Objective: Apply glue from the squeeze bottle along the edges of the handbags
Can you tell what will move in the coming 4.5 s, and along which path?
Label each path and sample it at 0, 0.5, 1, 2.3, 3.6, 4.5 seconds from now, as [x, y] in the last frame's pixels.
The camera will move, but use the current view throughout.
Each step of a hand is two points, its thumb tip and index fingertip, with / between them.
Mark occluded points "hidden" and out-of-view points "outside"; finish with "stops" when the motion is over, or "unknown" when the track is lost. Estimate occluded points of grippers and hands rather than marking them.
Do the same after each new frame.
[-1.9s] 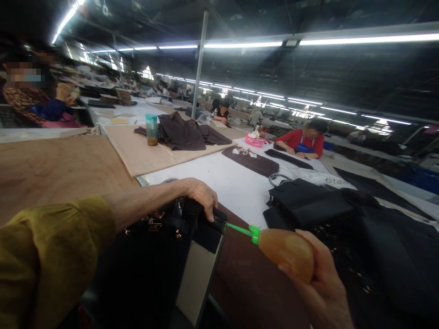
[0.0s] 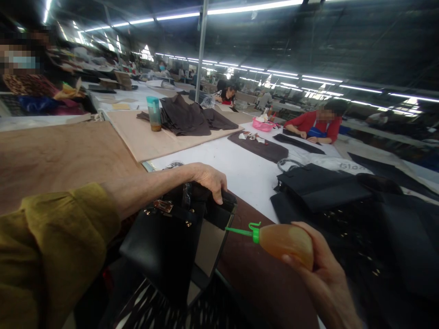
amber glue squeeze bottle with green nozzle: [285, 244] [280, 259] [272, 273] [302, 239] [261, 210] [256, 207]
black handbag with plastic-wrapped handles: [177, 242] [179, 241] [179, 240] [204, 195] [196, 189] [196, 193]
left hand: [220, 205]/[221, 205] [219, 205]/[221, 206] [219, 205]/[221, 204] [234, 179]/[237, 176] [222, 182]/[227, 179] [222, 179]/[227, 184]
right hand: [285, 248]/[295, 226] [280, 266]/[289, 239] [272, 279]/[280, 252] [305, 242]/[311, 226] [262, 211]/[270, 201] [257, 209]/[264, 199]

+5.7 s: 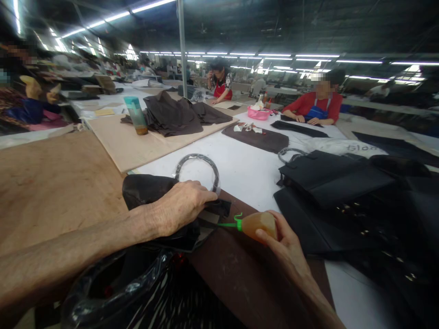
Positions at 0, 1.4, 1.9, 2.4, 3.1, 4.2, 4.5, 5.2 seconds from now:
amber glue squeeze bottle with green nozzle: [259, 226] [259, 232] [259, 235] [257, 232] [259, 241] [257, 250] [256, 240] [258, 264]
black handbag with plastic-wrapped handles: [175, 221] [173, 234] [172, 234] [171, 236] [170, 236] [169, 238] stops
left hand: [205, 201]/[213, 206] [204, 214]/[206, 223] [204, 215]/[206, 224] [203, 216]/[206, 225] [202, 217]/[204, 225] [202, 218]/[205, 226] [202, 219]/[204, 227] [201, 218]/[209, 224]
right hand: [261, 229]/[263, 213] [260, 232]/[261, 222] [261, 234]/[261, 226] [258, 232]/[260, 220] [260, 236]/[260, 229] [259, 245]/[260, 237] [256, 238]/[263, 227] [260, 255]/[258, 248]

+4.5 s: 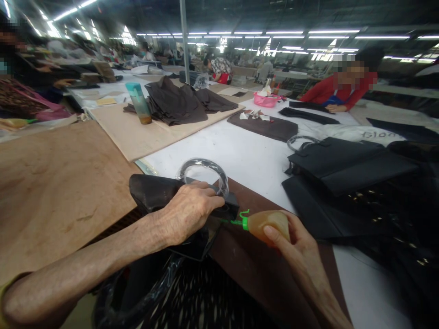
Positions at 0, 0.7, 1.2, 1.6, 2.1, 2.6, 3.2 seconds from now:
amber glue squeeze bottle with green nozzle: [267, 226] [271, 248] [276, 260] [273, 255] [271, 258] [275, 269] [267, 239]
left hand: [214, 205]/[215, 213] [212, 204]/[220, 210] [207, 202]/[220, 207] [207, 201]/[221, 204] stops
right hand: [268, 224]/[273, 214] [274, 239]/[270, 232] [281, 254]/[274, 243] [276, 248]/[270, 241] [274, 251]/[266, 250] [278, 258]/[269, 259] [266, 240]/[276, 223]

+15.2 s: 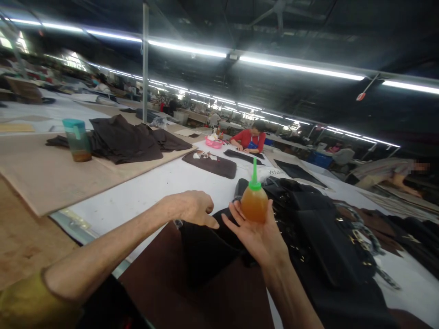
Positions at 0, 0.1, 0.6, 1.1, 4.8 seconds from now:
amber glue squeeze bottle with green nozzle: [254, 203] [256, 201] [246, 186] [231, 189] hidden
black handbag with plastic-wrapped handles: [211, 245] [204, 239] [180, 249] hidden [157, 312]
left hand: [216, 227]/[211, 217] [205, 244]/[198, 228] [198, 235]/[194, 236] unknown
right hand: [267, 197]/[248, 198] [267, 197]/[249, 196] [257, 181]/[235, 182] [241, 180]/[224, 183] unknown

